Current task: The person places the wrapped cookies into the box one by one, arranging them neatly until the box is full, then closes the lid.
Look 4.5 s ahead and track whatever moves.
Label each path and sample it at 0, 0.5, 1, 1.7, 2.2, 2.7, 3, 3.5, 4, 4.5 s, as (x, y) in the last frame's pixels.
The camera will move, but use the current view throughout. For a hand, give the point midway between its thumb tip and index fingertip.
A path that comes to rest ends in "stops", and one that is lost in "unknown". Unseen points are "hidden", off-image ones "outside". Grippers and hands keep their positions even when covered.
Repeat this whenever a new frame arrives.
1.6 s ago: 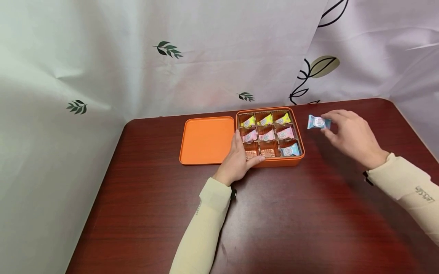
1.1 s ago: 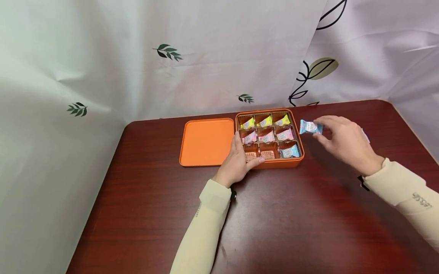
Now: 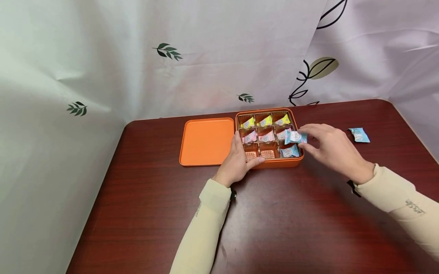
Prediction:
blue wrapped cookie: (296, 137) (287, 143) (277, 148) (273, 152) stops
right hand: (298, 139) (289, 144) (279, 150) (271, 154) (268, 153) (266, 153) (266, 151) (268, 151) (273, 152) (274, 152)

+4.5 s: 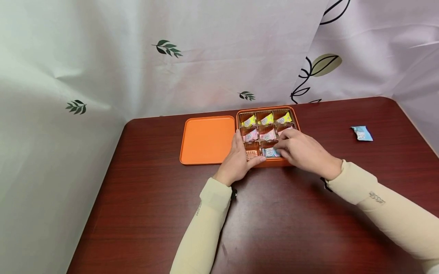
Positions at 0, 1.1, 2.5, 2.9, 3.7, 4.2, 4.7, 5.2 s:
right hand: (276, 151) (296, 141) (348, 130) (361, 132) (363, 133) (363, 133) (361, 129) (364, 125)

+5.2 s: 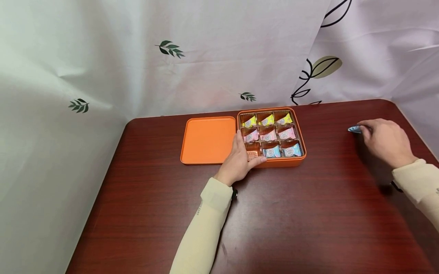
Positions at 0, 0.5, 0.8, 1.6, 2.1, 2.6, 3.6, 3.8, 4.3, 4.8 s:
blue wrapped cookie: (357, 129) (359, 135) (359, 133) (356, 132) (348, 129) (338, 128) (314, 130) (306, 133) (291, 139) (278, 143)
right hand: (364, 126) (367, 125) (369, 129) (366, 131) (357, 129) (347, 130) (320, 132) (310, 134) (294, 141) (281, 145)

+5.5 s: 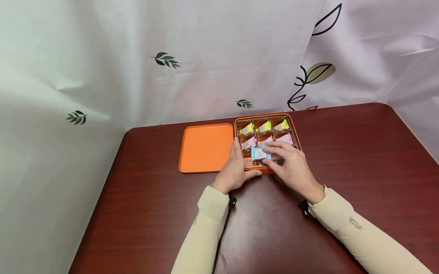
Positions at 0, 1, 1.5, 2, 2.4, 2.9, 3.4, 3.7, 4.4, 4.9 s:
blue wrapped cookie: (261, 153) (253, 159) (249, 160) stops
orange square box lid: (206, 148) (206, 148) (206, 148) (206, 148) (206, 148) (206, 148) (206, 148) (206, 148) (204, 150) (197, 159)
left hand: (247, 154) (246, 153) (245, 153) (245, 153) (245, 153) (245, 153) (215, 149) (187, 144) (174, 153) (166, 160)
right hand: (262, 156) (251, 159) (246, 162) (247, 164) (247, 164) (246, 164) (238, 172) (215, 185) (204, 191) (200, 176)

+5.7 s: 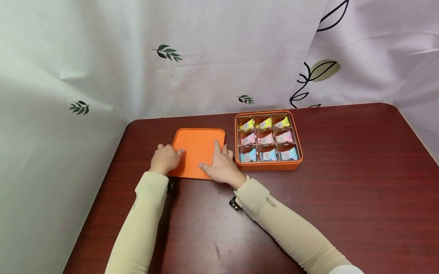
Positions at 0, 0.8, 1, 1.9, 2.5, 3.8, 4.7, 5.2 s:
orange square box lid: (196, 154) (196, 152) (195, 149) (192, 134) (198, 121) (225, 108) (237, 108) (245, 111)
left hand: (172, 152) (171, 152) (169, 150) (165, 137) (173, 127) (198, 116) (206, 113) (209, 115)
right hand: (204, 151) (203, 149) (202, 148) (208, 132) (221, 120) (252, 104) (266, 104) (271, 104)

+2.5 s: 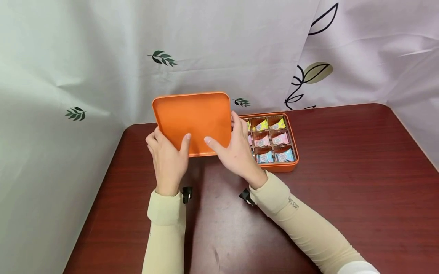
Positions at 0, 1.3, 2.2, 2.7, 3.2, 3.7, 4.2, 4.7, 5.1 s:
orange square box lid: (194, 125) (221, 111) (232, 110) (240, 114) (247, 119) (255, 120) (257, 123) (257, 129) (258, 132)
left hand: (169, 130) (194, 119) (202, 117) (205, 118) (213, 120) (227, 129) (235, 138) (238, 144) (240, 147)
right hand: (217, 123) (246, 107) (261, 106) (265, 107) (269, 113) (272, 124) (273, 130) (269, 141) (271, 150)

